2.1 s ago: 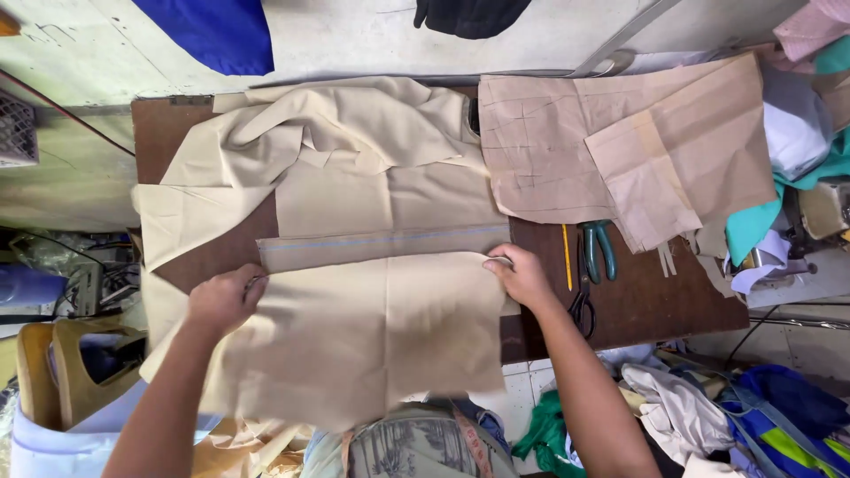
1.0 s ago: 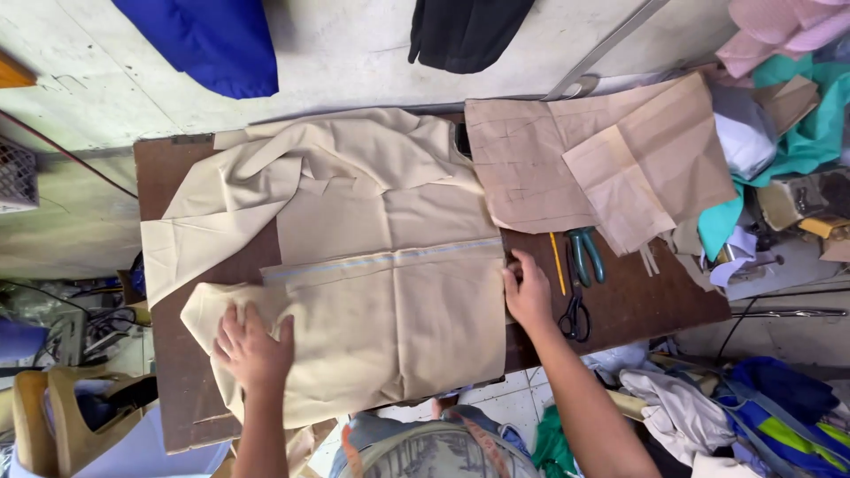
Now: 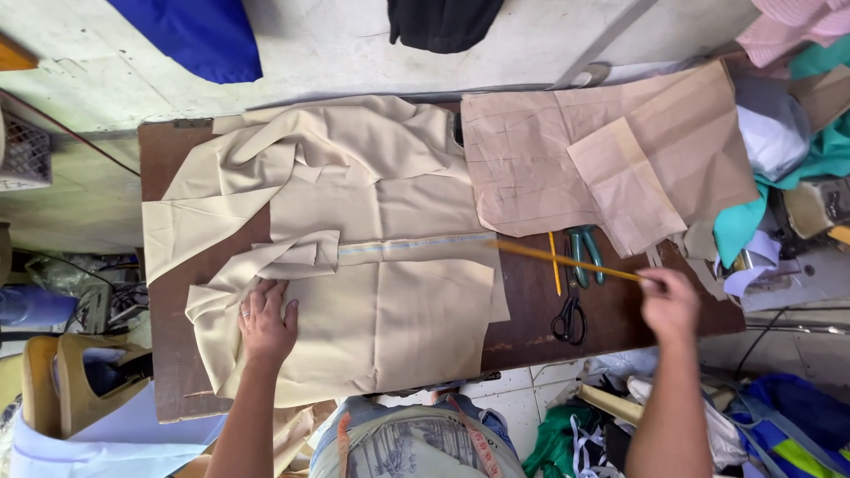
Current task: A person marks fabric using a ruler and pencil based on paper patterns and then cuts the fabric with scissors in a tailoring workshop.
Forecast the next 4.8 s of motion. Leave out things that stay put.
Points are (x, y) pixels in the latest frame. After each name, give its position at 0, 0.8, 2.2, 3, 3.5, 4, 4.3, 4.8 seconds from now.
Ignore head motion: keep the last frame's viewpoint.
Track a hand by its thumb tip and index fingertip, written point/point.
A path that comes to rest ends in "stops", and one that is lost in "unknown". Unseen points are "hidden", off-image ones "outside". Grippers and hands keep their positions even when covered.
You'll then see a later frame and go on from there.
yellow ruler: (574, 263) (601, 245) stops
black tailor's scissors: (570, 308) (570, 308) (569, 305) (558, 315) (512, 397) (496, 386) (489, 366) (485, 362)
left hand: (295, 303)/(284, 281) (298, 276)/(295, 261) (310, 313)/(288, 289) (305, 313)/(277, 293) (484, 302)/(492, 258) (488, 309)/(495, 256) stops
right hand: (640, 279)/(637, 274) (482, 279)/(486, 266) (554, 329)/(568, 321) (555, 340)/(557, 336) (493, 410)/(512, 429) (474, 403)/(492, 421) (469, 377)/(477, 398) (464, 374)/(475, 392)

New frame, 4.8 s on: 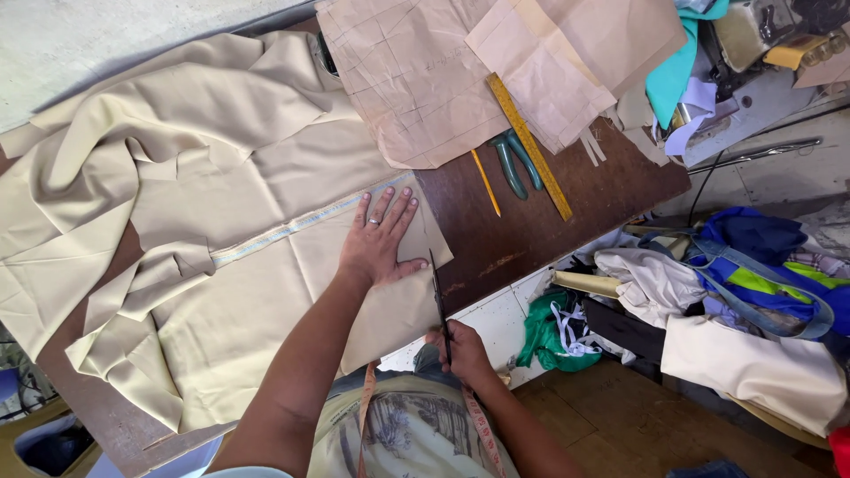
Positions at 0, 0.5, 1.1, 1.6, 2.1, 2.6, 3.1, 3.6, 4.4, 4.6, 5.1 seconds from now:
black tailor's scissors: (441, 313) (437, 298) (435, 281) (435, 273) (434, 266) (431, 255) (430, 254) (446, 244) (468, 186) (464, 187) (463, 180)
left hand: (427, 265)/(416, 202) (426, 267)/(416, 202) (427, 270)/(416, 202) (426, 270)/(416, 201) (425, 271)/(416, 201) (421, 271)/(415, 201) (422, 267)/(412, 199) (430, 265)/(420, 199) (400, 198)/(350, 218) stops
right hand: (423, 332)/(440, 345) (418, 315)/(431, 331) (416, 295)/(428, 316) (415, 285)/(431, 308) (416, 278)/(432, 299) (414, 266)/(426, 285) (413, 264)/(429, 285) (436, 258)/(451, 277) (478, 204)/(504, 193) (476, 205)/(498, 185) (492, 181)/(493, 191)

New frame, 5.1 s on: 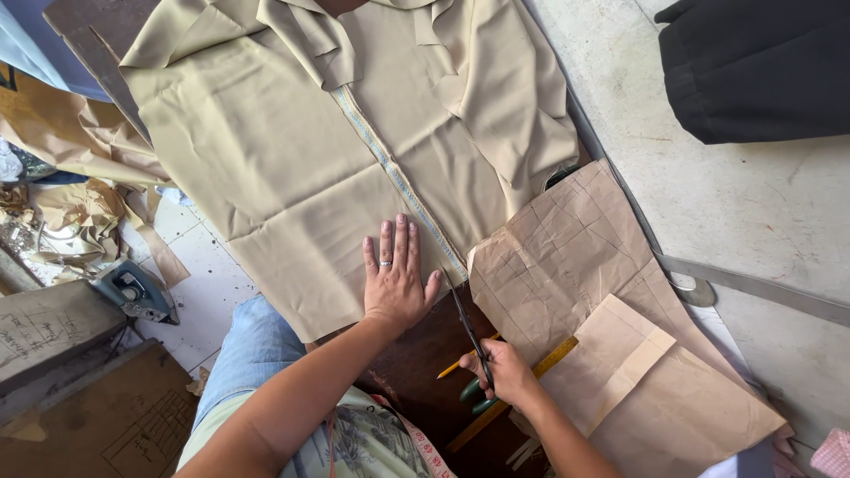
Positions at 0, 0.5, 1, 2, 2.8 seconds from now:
black tailor's scissors: (471, 333) (466, 322) (463, 308) (455, 285) (445, 257)
right hand: (477, 364)/(468, 368) (459, 342)/(468, 352) (449, 327)/(465, 339) (433, 302)/(460, 319) (425, 273)/(448, 286)

